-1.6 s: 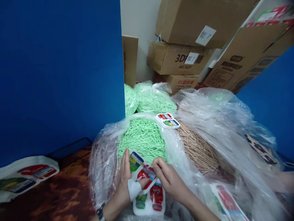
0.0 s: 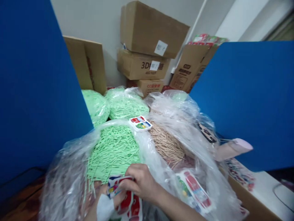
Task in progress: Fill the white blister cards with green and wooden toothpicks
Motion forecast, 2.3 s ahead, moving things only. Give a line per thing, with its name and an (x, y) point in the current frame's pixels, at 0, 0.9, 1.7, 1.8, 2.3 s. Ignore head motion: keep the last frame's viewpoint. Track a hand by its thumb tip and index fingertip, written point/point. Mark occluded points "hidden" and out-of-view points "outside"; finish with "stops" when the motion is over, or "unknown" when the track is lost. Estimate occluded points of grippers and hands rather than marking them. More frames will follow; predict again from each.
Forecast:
white cola and lime printed pouch: (119, 187) hidden (160, 189) stops
right hand: (120, 183)/(127, 183) (162, 158)/(159, 156) (174, 167)/(166, 166) (172, 166)/(164, 163) (172, 158)/(167, 156)

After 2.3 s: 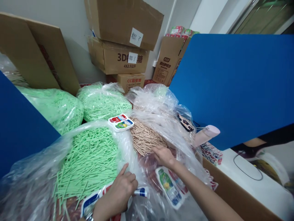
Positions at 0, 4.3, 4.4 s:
white cola and lime printed pouch: (137, 193) (134, 187) (134, 187)
left hand: (127, 194)/(133, 194) (132, 186)/(126, 190) (131, 186)/(127, 190)
right hand: (154, 154)/(149, 153) (154, 143)/(151, 143) (154, 144)/(151, 142)

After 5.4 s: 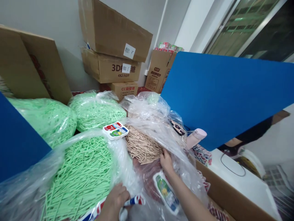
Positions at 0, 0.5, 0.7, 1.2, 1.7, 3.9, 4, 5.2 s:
white cola and lime printed pouch: (133, 201) (134, 201) (133, 201) (133, 201) (132, 201) hidden (118, 200) (119, 196)
right hand: (161, 154)/(160, 148) (157, 151)/(157, 143) (157, 153)/(158, 143) (146, 165)/(147, 148) (142, 160)/(142, 146) (145, 147)/(146, 151) (144, 149)/(146, 154) (150, 149)/(151, 150)

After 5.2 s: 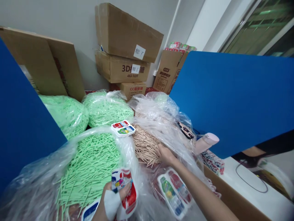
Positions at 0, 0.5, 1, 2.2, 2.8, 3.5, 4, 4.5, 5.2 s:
white cola and lime printed pouch: (124, 189) (124, 194) (124, 192) (116, 182) (117, 185) (113, 186) (106, 202) (90, 220) outside
bunch of wood-colored sticks: (156, 153) (154, 153) (149, 157) (123, 174) (123, 178) (120, 181) hidden hidden hidden
left hand: (131, 185)/(129, 185) (133, 192)/(128, 197) (133, 189)/(127, 193) (121, 184)/(119, 184) (120, 188)/(119, 186) (118, 192)/(114, 196) (104, 199)/(101, 199) outside outside
right hand: (156, 149)/(157, 150) (155, 151)/(155, 150) (148, 148)/(145, 151) (138, 159)/(133, 146) (142, 152)/(139, 150) (127, 167)/(129, 153) (117, 184)/(113, 175) outside (108, 183)/(108, 184)

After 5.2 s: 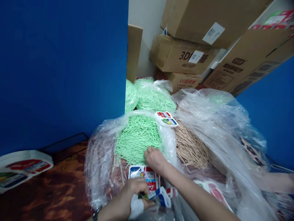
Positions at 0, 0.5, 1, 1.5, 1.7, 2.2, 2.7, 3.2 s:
white cola and lime printed pouch: (158, 195) (157, 189) (147, 161) (148, 146) (147, 146) (146, 146) (142, 141) (145, 145)
bunch of green sticks: hidden (153, 150) (161, 127) (168, 125) (172, 125) (166, 129) (151, 136) (141, 142)
left hand: (154, 203)/(146, 205) (151, 196)/(144, 198) (143, 169)/(135, 172) (145, 156)/(141, 162) (145, 155)/(143, 161) (143, 154)/(144, 160) (138, 151)/(142, 152) (141, 146)/(140, 150)
right hand: (148, 157)/(147, 157) (152, 153)/(152, 154) (161, 132)/(154, 133) (161, 132)/(155, 128) (164, 131)/(156, 128) (160, 133)/(152, 131) (153, 138)/(150, 128) (156, 136)/(156, 122)

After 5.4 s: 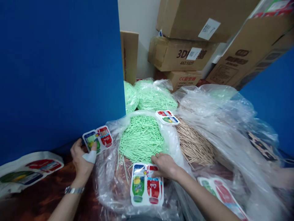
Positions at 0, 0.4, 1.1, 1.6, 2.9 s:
white cola and lime printed pouch: (147, 184) (150, 182) (166, 169) (166, 169) hidden
left hand: (97, 143)/(83, 139) (139, 176)/(140, 165) (156, 173)/(152, 175) (162, 175)/(157, 172) unknown
right hand: (154, 179)/(155, 164) (158, 162)/(158, 164) (159, 161)/(161, 165) (186, 150)/(187, 151) (203, 134)/(196, 135)

